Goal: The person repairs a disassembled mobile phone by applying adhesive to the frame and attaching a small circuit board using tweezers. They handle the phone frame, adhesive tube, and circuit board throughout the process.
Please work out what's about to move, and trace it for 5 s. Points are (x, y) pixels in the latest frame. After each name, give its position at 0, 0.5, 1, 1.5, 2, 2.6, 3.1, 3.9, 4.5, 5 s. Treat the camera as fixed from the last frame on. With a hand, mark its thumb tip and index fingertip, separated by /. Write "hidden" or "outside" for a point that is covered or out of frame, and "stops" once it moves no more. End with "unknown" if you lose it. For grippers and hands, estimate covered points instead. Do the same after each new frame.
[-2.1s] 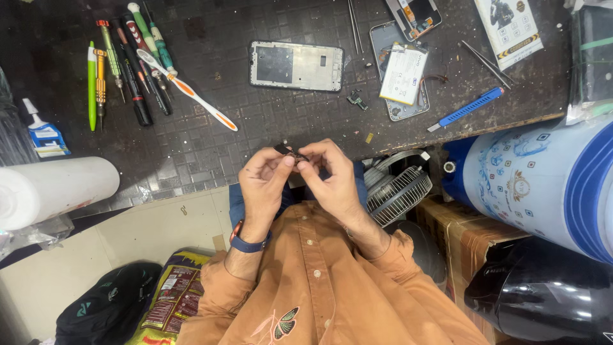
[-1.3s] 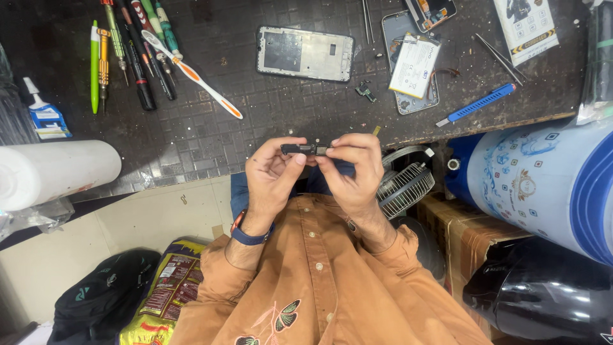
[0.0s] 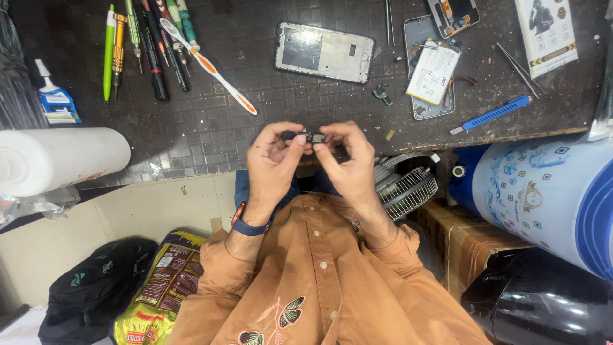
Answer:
black phone speaker module: (304, 137) (250, 145) (257, 130) (226, 71) (248, 75) (310, 119) (314, 127) (321, 133) stops
white and orange toothbrush: (208, 66) (201, 61) (200, 63) (189, 49) (184, 71) stops
long silver tweezers: (389, 21) (389, 21) (389, 21) outside outside (418, 132) (430, 159) (437, 159) (431, 159) (430, 156)
left hand: (301, 139)/(300, 127) (246, 147)/(239, 140) (253, 129)/(247, 123) (223, 72)/(217, 65) (246, 74)/(240, 63) (307, 114)/(311, 100) (313, 124)/(316, 109) (335, 138)/(335, 113) (328, 138)/(336, 122) (328, 138)/(336, 122)
right hand: (317, 144)/(324, 128) (251, 149)/(242, 110) (327, 95)/(338, 65) (384, 13)/(392, 5) (399, 14)/(409, 3) (392, 129)/(405, 122) (387, 151)/(416, 145) (387, 148)/(415, 147) (389, 153)/(415, 151) (391, 153)/(415, 146)

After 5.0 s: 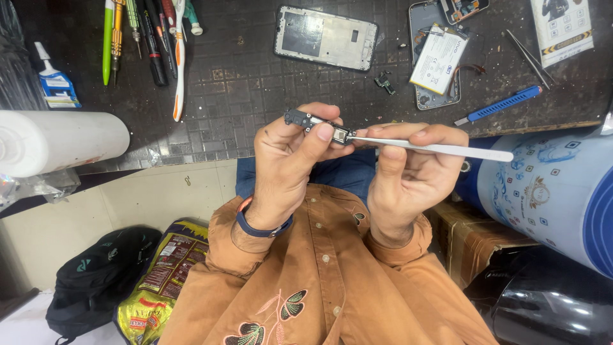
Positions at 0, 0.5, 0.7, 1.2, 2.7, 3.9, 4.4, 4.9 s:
long silver tweezers: (431, 149) (428, 137) (423, 133) (416, 142) (361, 137) (388, 135) (368, 137) (368, 136)
left hand: (326, 128)/(334, 112) (324, 127)/(336, 113) (323, 125)/(333, 111) (321, 126)/(328, 113) (327, 137)/(331, 123) (311, 128)/(321, 105) (315, 130)/(323, 109) (318, 130)/(326, 112)
right hand: (390, 145)/(416, 138) (393, 139)/(411, 130) (391, 134)/(411, 126) (404, 140)/(403, 134) (338, 138)/(349, 128) (351, 136)/(360, 128) (337, 133)/(346, 127) (340, 131)/(347, 124)

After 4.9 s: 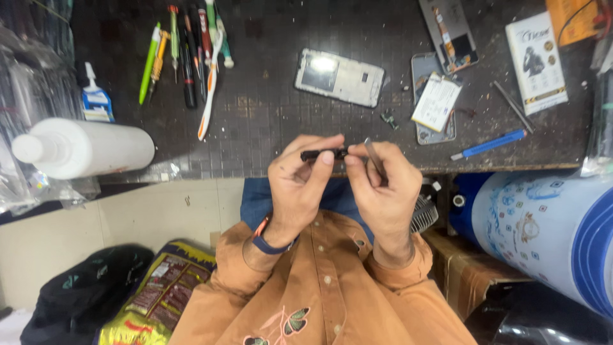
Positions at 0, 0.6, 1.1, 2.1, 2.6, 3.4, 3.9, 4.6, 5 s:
long silver tweezers: (375, 160) (364, 159) (355, 158) (366, 151) (371, 161) (368, 166) stops
left hand: (330, 154)/(338, 139) (328, 152)/(337, 141) (331, 153)/(336, 135) (333, 158)/(342, 144) (336, 163)/(338, 155) (338, 166)/(339, 159) (338, 168)/(339, 160) (344, 172)/(341, 160) (341, 167)/(339, 161)
right hand: (349, 156)/(356, 150) (345, 163)/(345, 151) (347, 155)/(356, 150) (348, 158)/(351, 157) (346, 166)/(349, 164) (348, 170)/(349, 166) stops

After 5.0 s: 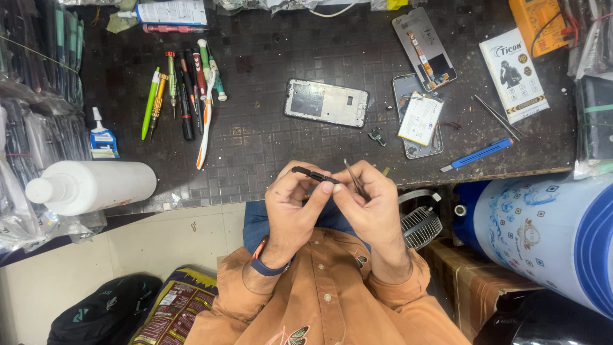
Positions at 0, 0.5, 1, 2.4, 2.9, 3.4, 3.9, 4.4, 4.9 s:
black phone speaker module: (315, 175) (303, 170) (299, 161) (302, 139) (303, 140) (304, 140) (306, 144) (314, 143) (321, 167)
long silver tweezers: (355, 180) (355, 176) (347, 162) stops
left hand: (329, 184)/(327, 178) (317, 178)/(316, 171) (311, 172)/(310, 167) (309, 150)/(306, 148) (310, 151)/(307, 149) (312, 151)/(307, 149) (313, 151)/(307, 150) (321, 154)/(312, 150) (330, 165)/(327, 155)
right hand: (334, 185)/(337, 185) (339, 180)/(338, 176) (336, 162)/(335, 160) (332, 157)/(332, 154) stops

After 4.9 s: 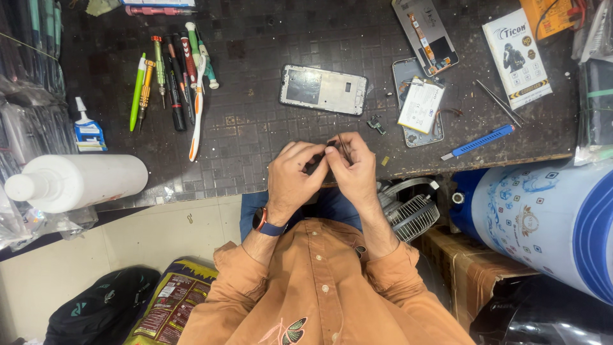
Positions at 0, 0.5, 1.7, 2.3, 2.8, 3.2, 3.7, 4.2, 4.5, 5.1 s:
black phone speaker module: (319, 158) (329, 150) hidden (464, 104) (458, 105) stops
long silver tweezers: (344, 150) (349, 151) (475, 107) (474, 100) (378, 62) (378, 31) stops
silver and black phone frame: (324, 90) (324, 90) (324, 90) (324, 90) (324, 90) (324, 90) (316, 91) (298, 130) (295, 138) (297, 136)
left hand: (328, 156)/(325, 146) (326, 156)/(324, 145) (318, 153)/(313, 143) (319, 155)/(314, 146) (317, 155)/(315, 148) (316, 153)/(314, 148) (312, 151)/(310, 146) (280, 153)/(262, 144) (284, 151)/(270, 145) (286, 151)/(276, 148)
right hand: (329, 149)/(333, 141) (334, 146)/(333, 142) (463, 116)/(466, 115) (459, 119)/(471, 102) (389, 90)/(391, 67) (355, 81)/(366, 51) (331, 110)/(345, 87) (325, 162)/(316, 149) (309, 174)/(310, 151) (330, 157)/(339, 143)

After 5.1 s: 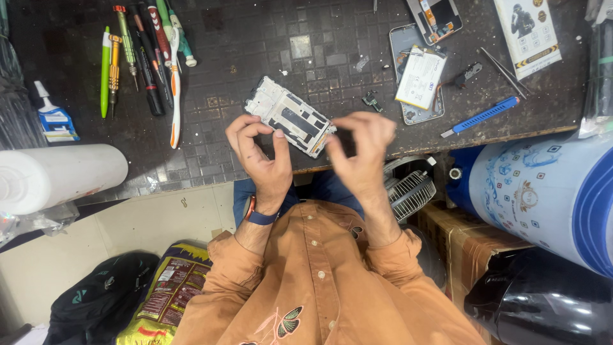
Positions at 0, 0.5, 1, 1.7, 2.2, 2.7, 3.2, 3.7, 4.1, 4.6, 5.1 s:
silver and black phone frame: (289, 116) (292, 116) (292, 116) (290, 118) (311, 105) (320, 122) (323, 126) (324, 126) (322, 127) (325, 128) (330, 129)
small green circuit board: (372, 101) (371, 101) (366, 104) (378, 109) (389, 115) (394, 116) (399, 116) (382, 106) (377, 113) (377, 115) (363, 112)
left hand: (279, 132)/(268, 130) (281, 131)/(269, 129) (300, 154)/(319, 113) (305, 144)/(325, 101) (340, 104)/(308, 51) (339, 108)/(323, 79) (339, 112)/(329, 91) (340, 113)/(329, 94) (339, 113)/(329, 93) stops
right hand: (327, 136)/(336, 121) (373, 113)/(381, 108) (370, 113)/(378, 109) (381, 115)/(386, 113) (391, 122)/(390, 117) (388, 117)/(391, 114) (398, 122)/(408, 117) (381, 116)/(390, 99) (375, 117)/(385, 106) (383, 113)/(378, 116) (366, 117)/(374, 96)

